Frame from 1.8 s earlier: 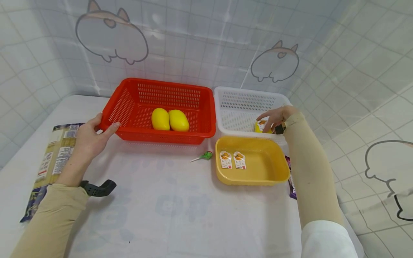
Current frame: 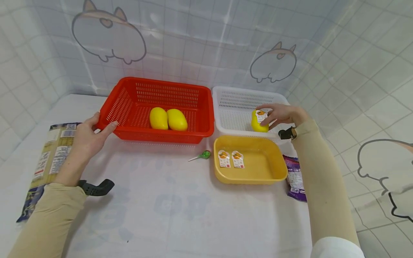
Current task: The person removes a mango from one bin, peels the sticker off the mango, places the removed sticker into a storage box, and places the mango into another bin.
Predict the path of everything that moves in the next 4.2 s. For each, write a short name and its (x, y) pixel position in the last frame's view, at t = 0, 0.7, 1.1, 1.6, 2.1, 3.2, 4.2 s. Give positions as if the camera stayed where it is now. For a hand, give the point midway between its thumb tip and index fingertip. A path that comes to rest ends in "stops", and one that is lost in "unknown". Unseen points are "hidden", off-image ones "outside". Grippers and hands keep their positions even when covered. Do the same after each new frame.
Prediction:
yellow mango: (260, 121) (260, 120) (259, 117) (258, 117) (255, 117) (248, 126) (232, 141)
white sticker with mango picture: (263, 116) (263, 114) (262, 112) (260, 111) (258, 111) (252, 121) (236, 136)
right hand: (254, 117) (254, 114) (253, 111) (252, 111) (250, 111) (243, 121) (225, 137)

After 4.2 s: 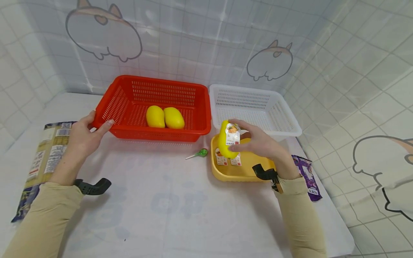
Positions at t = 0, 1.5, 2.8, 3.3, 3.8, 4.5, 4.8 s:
yellow mango: (228, 139) (218, 148) (196, 166) (189, 174) stops
white sticker with mango picture: (233, 134) (221, 143) (198, 162) (191, 170) stops
left hand: (93, 113) (91, 113) (90, 110) (124, 114) (159, 141) (177, 175) (182, 175)
right hand: (222, 135) (211, 144) (187, 163) (179, 172) (177, 173) (181, 173) (181, 174)

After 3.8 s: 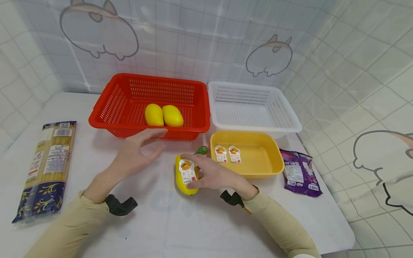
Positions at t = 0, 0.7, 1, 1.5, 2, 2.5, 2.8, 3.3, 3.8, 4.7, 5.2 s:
white sticker with mango picture: (188, 171) (188, 171) (189, 171) (191, 171) (193, 172) (193, 172) (193, 172) (192, 171) (193, 172) (198, 164) (201, 161)
left hand: (158, 141) (177, 174) (182, 174) (182, 174) (185, 175) stops
right hand: (177, 172) (180, 172) (180, 173) (184, 166) (186, 166) (188, 164) (187, 163) (187, 162) (188, 164) (194, 156) (197, 156)

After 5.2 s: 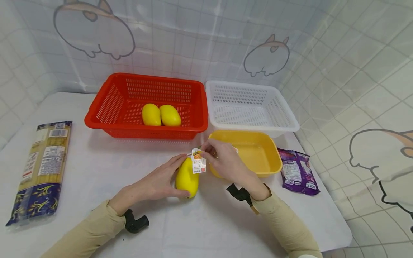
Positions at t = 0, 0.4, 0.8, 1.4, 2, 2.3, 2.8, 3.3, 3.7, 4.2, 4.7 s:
white sticker with mango picture: (199, 161) (202, 157) (209, 153) (219, 146) (229, 145) (234, 145) (239, 147) (243, 151) (246, 154) stops
right hand: (194, 156) (198, 151) (206, 149) (217, 148) (227, 146) (231, 146) (236, 147) (241, 150) (243, 153) stops

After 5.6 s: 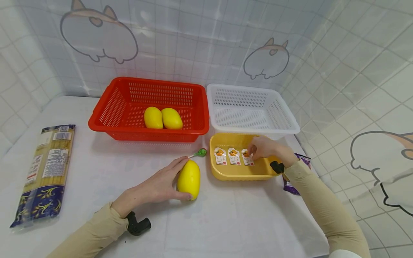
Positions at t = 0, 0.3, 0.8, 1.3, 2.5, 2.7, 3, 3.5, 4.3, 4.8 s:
right hand: (245, 158) (247, 157) (248, 156) (240, 156) (207, 157) (203, 157) (194, 164) (183, 173) stops

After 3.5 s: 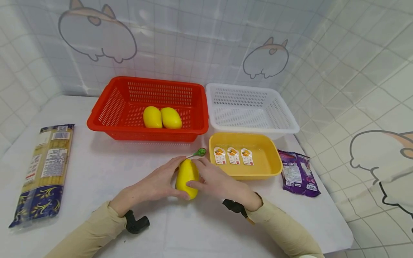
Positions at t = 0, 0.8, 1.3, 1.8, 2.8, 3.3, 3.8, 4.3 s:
left hand: (183, 177) (178, 173) (160, 155) (120, 121) (92, 115) stops
right hand: (183, 173) (181, 173) (181, 174) (179, 175) (178, 178) stops

